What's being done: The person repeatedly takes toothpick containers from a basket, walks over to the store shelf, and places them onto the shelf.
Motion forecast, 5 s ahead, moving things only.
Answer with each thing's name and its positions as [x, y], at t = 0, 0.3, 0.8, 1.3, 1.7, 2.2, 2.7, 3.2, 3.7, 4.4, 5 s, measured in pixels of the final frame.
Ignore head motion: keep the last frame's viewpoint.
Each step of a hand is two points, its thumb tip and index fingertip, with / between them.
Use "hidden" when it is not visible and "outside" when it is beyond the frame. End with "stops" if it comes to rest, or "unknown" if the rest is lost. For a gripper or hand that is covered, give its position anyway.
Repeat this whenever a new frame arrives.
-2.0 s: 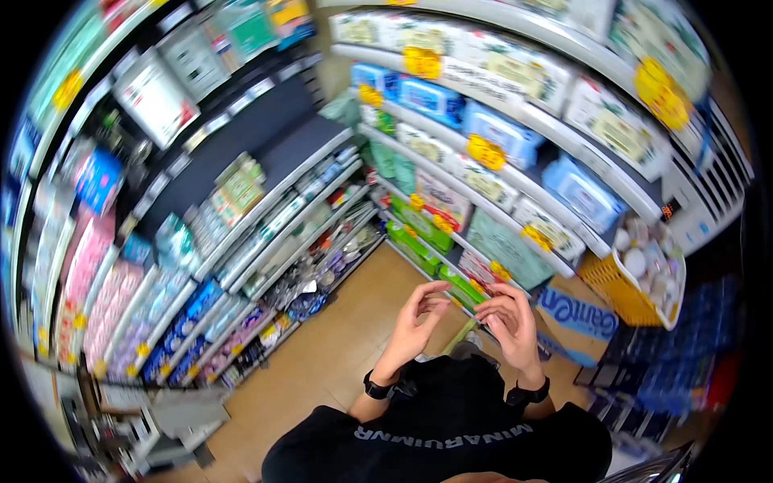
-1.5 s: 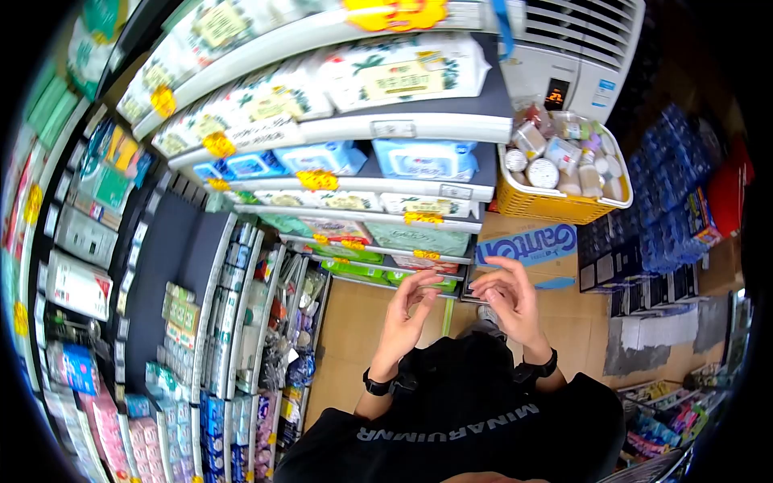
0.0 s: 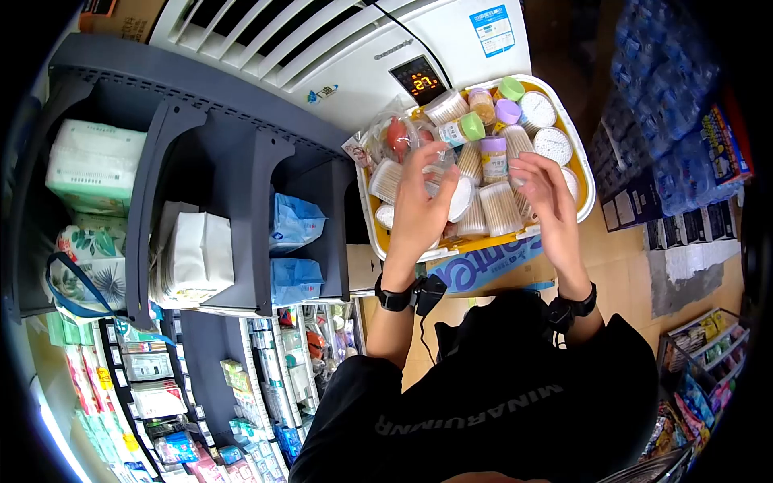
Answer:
green-lidded toothpick container: [460, 130] [460, 130] [459, 131] [459, 131] [473, 157] [478, 214] [479, 227] [481, 234] [480, 240] stops
left hand: [455, 171]/[443, 146] [457, 155]/[431, 135] [458, 150]/[428, 132] [455, 161]/[422, 135] [462, 209]/[440, 171] [471, 255]/[457, 227] [477, 276]/[431, 202] [483, 283]/[439, 209] [479, 287]/[434, 210] [482, 281]/[450, 211] [469, 255]/[456, 220]
right hand: [525, 185]/[522, 156] [503, 170]/[506, 137] [484, 165]/[482, 127] [477, 170]/[485, 123] [472, 197]/[497, 132] [490, 252]/[490, 174] [492, 268]/[489, 187] [492, 272]/[490, 189] [491, 279]/[492, 197] [494, 267]/[481, 205] [487, 260]/[484, 211]

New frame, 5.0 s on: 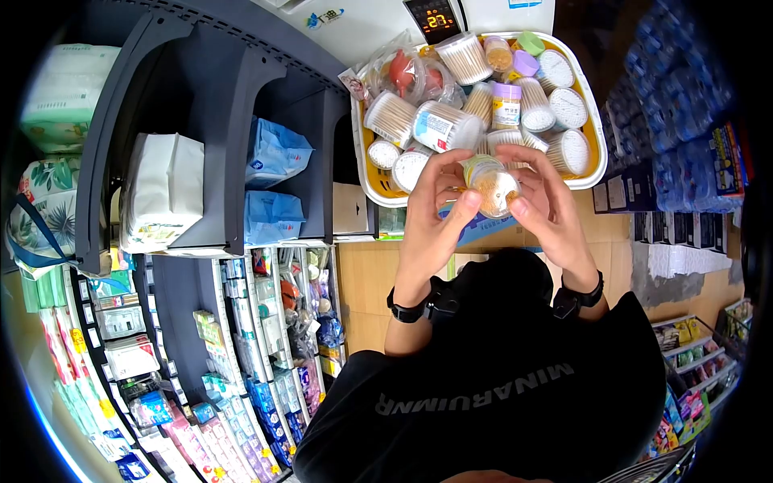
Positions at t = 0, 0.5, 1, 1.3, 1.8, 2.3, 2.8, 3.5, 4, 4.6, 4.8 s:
green-lidded toothpick container: [490, 185] [503, 184] [504, 182] [503, 182] [481, 194] [409, 235] [294, 335] [255, 398] [244, 389] [208, 350] [204, 340]
left hand: [484, 196]/[467, 157] [504, 207]/[476, 153] [512, 215]/[479, 158] [498, 209]/[478, 150] [479, 207]/[462, 149] [420, 270]/[385, 213] [302, 356]/[272, 332] [262, 408]/[247, 403] [249, 397]/[236, 392] [211, 356]/[203, 354] [206, 346]/[200, 344]
right hand: [505, 204]/[502, 151] [523, 178]/[510, 139] [526, 177]/[517, 135] [520, 188]/[525, 134] [484, 243]/[497, 167] [420, 261]/[403, 208] [302, 344]/[273, 320] [261, 405]/[239, 392] [246, 395]/[229, 383] [210, 354]/[200, 347] [206, 343]/[197, 338]

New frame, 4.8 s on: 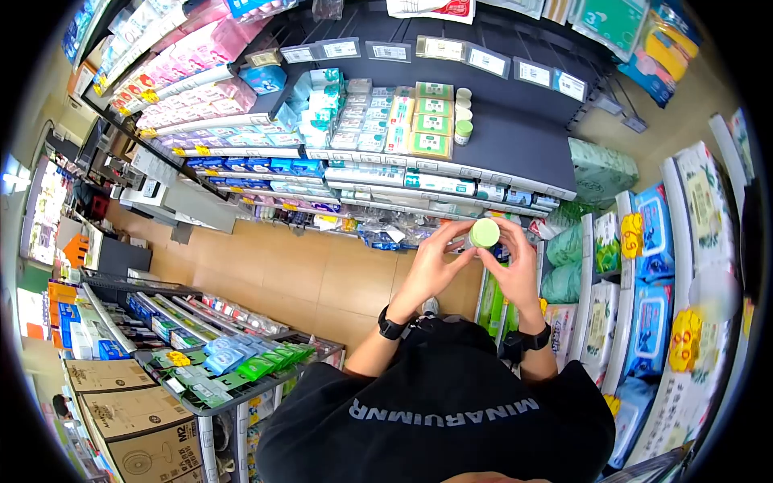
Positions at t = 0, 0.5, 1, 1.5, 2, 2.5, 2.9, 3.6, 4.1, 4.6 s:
green-lidded toothpick container: [482, 234] [475, 164] [468, 145] [463, 147] stops
left hand: [474, 251]/[475, 221] [456, 172]/[462, 155] [445, 117]/[445, 114] [456, 129]/[454, 123] [451, 136]/[454, 127] [453, 129]/[454, 121] [455, 129]/[456, 122] [456, 115]/[457, 111] [452, 103]/[453, 101] [450, 103]/[452, 103]
right hand: [480, 251]/[492, 219] [473, 173]/[482, 152] [465, 148]/[476, 135] [459, 150]/[471, 136] [475, 135]/[476, 138] [477, 131]/[476, 133] [475, 132]/[476, 132] [480, 124]/[480, 124] [486, 116]/[482, 118] [481, 121]/[473, 121]

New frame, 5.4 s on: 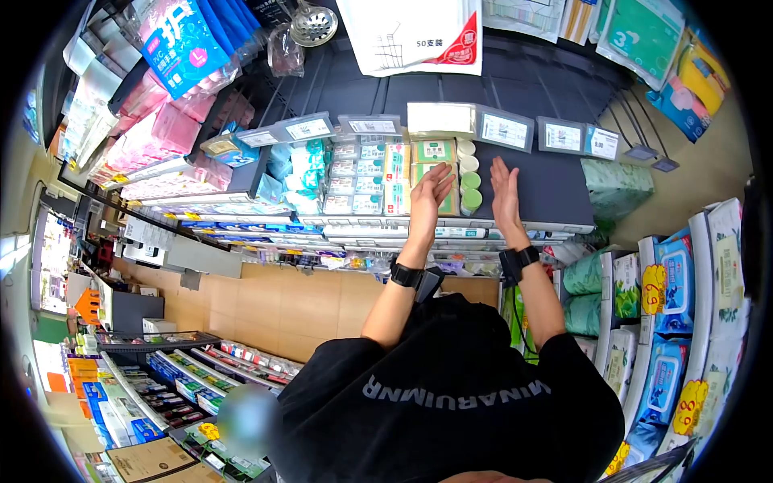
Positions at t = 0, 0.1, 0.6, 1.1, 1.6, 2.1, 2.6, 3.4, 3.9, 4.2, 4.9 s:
left hand: [429, 178]/[443, 164] [436, 191]/[449, 175] [455, 318]/[469, 294] [479, 383]/[489, 369] [453, 438]/[465, 429] outside outside outside unknown
right hand: [516, 169]/[497, 158] [529, 187]/[506, 169] [521, 324]/[530, 294] [527, 397]/[535, 385] [495, 460]/[508, 445] outside outside outside unknown

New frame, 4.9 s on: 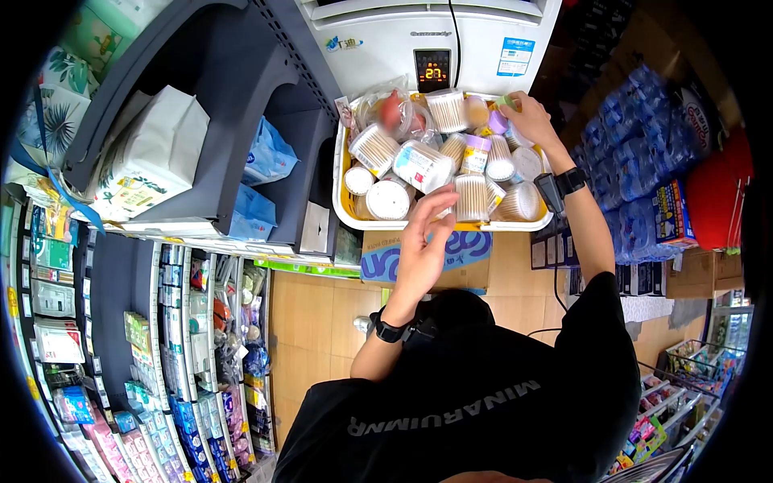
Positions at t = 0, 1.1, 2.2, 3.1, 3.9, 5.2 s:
green-lidded toothpick container: [511, 105] [505, 186] [464, 216] [466, 211] [463, 218] [428, 232]
left hand: [452, 220]/[456, 197] [478, 241]/[465, 177] [464, 253]/[425, 175] [455, 237]/[430, 183] [449, 252]/[439, 184] [430, 263]/[412, 205]
right hand: [500, 107]/[512, 98] [519, 183]/[517, 147] [481, 247]/[491, 180] [488, 222]/[487, 184] [470, 259]/[489, 187] [435, 259]/[447, 202]

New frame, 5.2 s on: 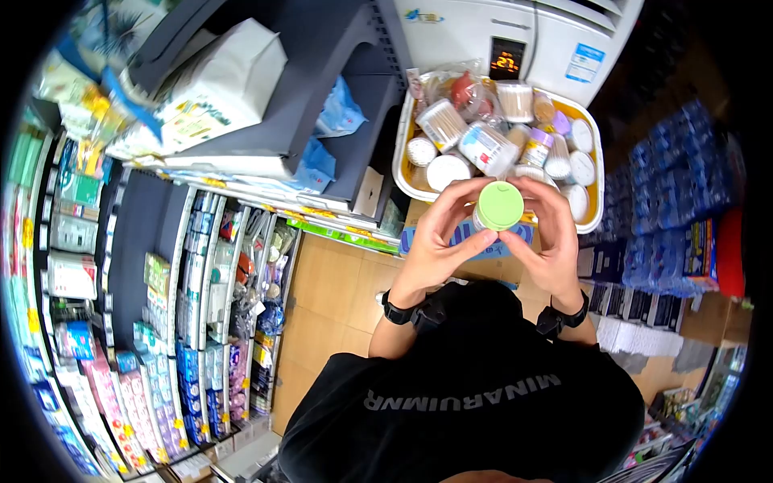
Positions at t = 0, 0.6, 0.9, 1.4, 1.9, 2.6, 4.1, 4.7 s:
green-lidded toothpick container: [498, 208] [339, 267] [275, 309] [204, 329] [180, 327] [160, 295] [161, 258] [164, 258]
left hand: [495, 238]/[486, 180] [348, 291]/[316, 255] [288, 327]/[257, 304] [212, 339]/[193, 329] [186, 336]/[174, 327] [166, 301]/[153, 295] [159, 267]/[151, 263] [159, 267]/[150, 264]
right hand: [498, 236]/[521, 182] [360, 278]/[339, 237] [297, 314]/[266, 282] [217, 330]/[194, 313] [192, 329]/[173, 316] [169, 297]/[154, 286] [163, 259]/[159, 253] [167, 261]/[162, 253]

